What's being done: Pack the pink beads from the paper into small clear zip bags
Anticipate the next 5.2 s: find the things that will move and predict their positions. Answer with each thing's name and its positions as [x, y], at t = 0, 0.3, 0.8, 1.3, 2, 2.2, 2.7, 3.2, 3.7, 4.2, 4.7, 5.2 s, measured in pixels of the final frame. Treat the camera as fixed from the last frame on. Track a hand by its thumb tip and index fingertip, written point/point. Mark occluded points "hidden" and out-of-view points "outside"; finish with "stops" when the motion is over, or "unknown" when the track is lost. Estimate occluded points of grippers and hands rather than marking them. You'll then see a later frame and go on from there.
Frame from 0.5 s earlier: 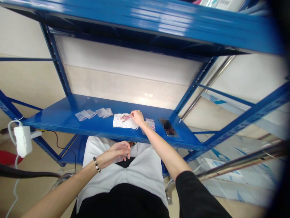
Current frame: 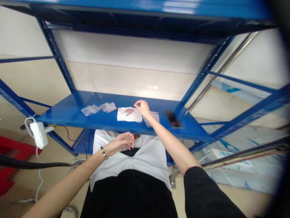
small clear zip bag with pink beads: [126, 142] [128, 141] [132, 148] [134, 145] [134, 143] [130, 135] [123, 130] [125, 132] [133, 143] [132, 144] [129, 145] [130, 144]
left hand: [134, 141]/[135, 140] [135, 144]/[135, 143] [137, 151]/[137, 152] [138, 149]/[142, 155] [137, 143]/[141, 147] [134, 134]/[136, 139] [128, 129]/[129, 133] [129, 132]/[129, 135] [133, 145]/[135, 143] [135, 143]/[137, 142] [135, 140]/[136, 147] [133, 137]/[138, 143]
right hand: [135, 106]/[134, 107] [130, 136]/[129, 138] [132, 143]/[130, 146] [137, 139]/[137, 136] [137, 136]/[136, 135] [133, 119]/[132, 120] [127, 114]/[127, 114] [128, 113]/[128, 114] [141, 137]/[139, 138] [140, 138]/[136, 138] [136, 137]/[134, 139] [136, 137]/[134, 140]

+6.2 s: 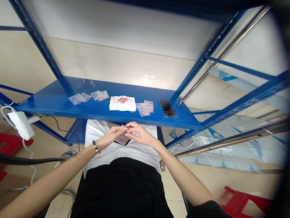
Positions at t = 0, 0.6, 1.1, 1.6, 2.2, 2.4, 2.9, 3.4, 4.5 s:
small clear zip bag with pink beads: [123, 136] [122, 130] [125, 134] [125, 135] [124, 133] [125, 134] [123, 133] [124, 129] [125, 138]
left hand: [126, 129]/[130, 135] [122, 122]/[125, 126] [123, 123]/[124, 128] [128, 129]/[128, 134] [125, 127]/[125, 132] [127, 128]/[127, 133] [124, 124]/[124, 127] [122, 121]/[122, 126] [126, 129]/[124, 135]
right hand: [127, 135]/[127, 139] [129, 126]/[127, 122] [131, 126]/[129, 121] [128, 129]/[129, 130] [128, 130]/[128, 131] [130, 129]/[130, 130] [127, 128]/[128, 130] [131, 124]/[132, 127] [129, 131]/[130, 133]

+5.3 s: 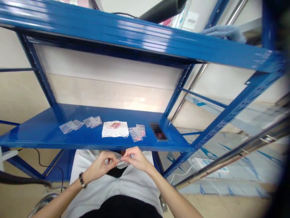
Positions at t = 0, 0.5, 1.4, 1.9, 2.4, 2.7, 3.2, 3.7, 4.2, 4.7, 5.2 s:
small clear zip bag with pink beads: [120, 161] [144, 134] [137, 131] stops
small clear zip bag: [88, 122] [88, 122] [88, 122] [89, 114] [113, 148] [118, 153] [115, 157] [111, 161] hidden hidden hidden
left hand: [117, 160]/[112, 168] [116, 164]/[109, 171] [117, 171]/[113, 174] [112, 157]/[108, 162] [114, 157]/[121, 143] [112, 156]/[122, 144] [112, 156]/[120, 146] [113, 160]/[120, 149] [113, 163]/[114, 163] [118, 171]/[120, 169] [117, 172]/[120, 170]
right hand: [123, 155]/[125, 160] [148, 128]/[145, 133] [100, 121]/[100, 119] [90, 112]/[89, 114] [117, 153]/[121, 147] [119, 149]/[122, 144] [123, 158]/[114, 157] [117, 165]/[107, 161] [116, 172]/[106, 168] [114, 178]/[111, 177] [114, 180]/[112, 180]

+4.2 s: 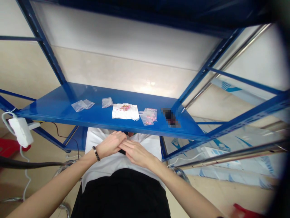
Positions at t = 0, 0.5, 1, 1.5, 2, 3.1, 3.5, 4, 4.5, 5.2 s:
left hand: [123, 144]/[125, 143] [129, 151]/[131, 149] [128, 151]/[130, 150] [127, 151]/[130, 149] [126, 145]/[124, 144] [123, 131]/[120, 136] [125, 129]/[122, 134] [127, 132]/[124, 135] [126, 132]/[123, 134] [129, 137]/[127, 138]
right hand: [127, 151]/[117, 147] [125, 156]/[122, 155] [124, 158]/[122, 157] [125, 156]/[123, 158] [127, 151]/[121, 152] [126, 109]/[125, 109] [125, 108]/[124, 108] [125, 110]/[126, 111] [118, 117]/[119, 118] [127, 113]/[126, 115]

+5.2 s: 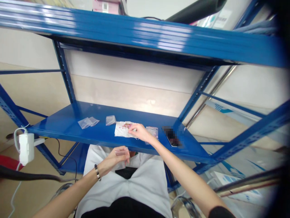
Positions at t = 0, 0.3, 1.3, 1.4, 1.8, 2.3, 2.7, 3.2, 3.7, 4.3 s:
right hand: [129, 132]/[128, 133] [133, 124]/[131, 125] [127, 132]/[126, 132] [125, 141]/[123, 142] [122, 150]/[121, 151] [130, 128]/[128, 128] [125, 127]/[126, 128] [126, 127]/[127, 128] [127, 126]/[126, 128] [119, 146]/[119, 147]

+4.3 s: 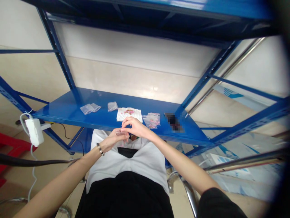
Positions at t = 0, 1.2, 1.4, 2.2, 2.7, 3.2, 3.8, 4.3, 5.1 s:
small clear zip bag: [121, 139] [119, 136] [125, 139] [118, 138] [119, 139] [120, 140] [120, 139] [117, 134] [115, 137]
left hand: [130, 136]/[128, 137] [129, 134]/[126, 134] [133, 141]/[129, 140] [127, 131]/[127, 137] [129, 135]/[126, 136] [129, 137]/[127, 139] [129, 136]/[127, 137] [124, 127]/[123, 130] [123, 131]/[123, 133]
right hand: [122, 129]/[122, 131] [125, 112]/[124, 112] [125, 130]/[125, 130] [123, 112]/[123, 113] [119, 115]/[120, 117] [120, 130]/[120, 132] [125, 111]/[125, 111] stops

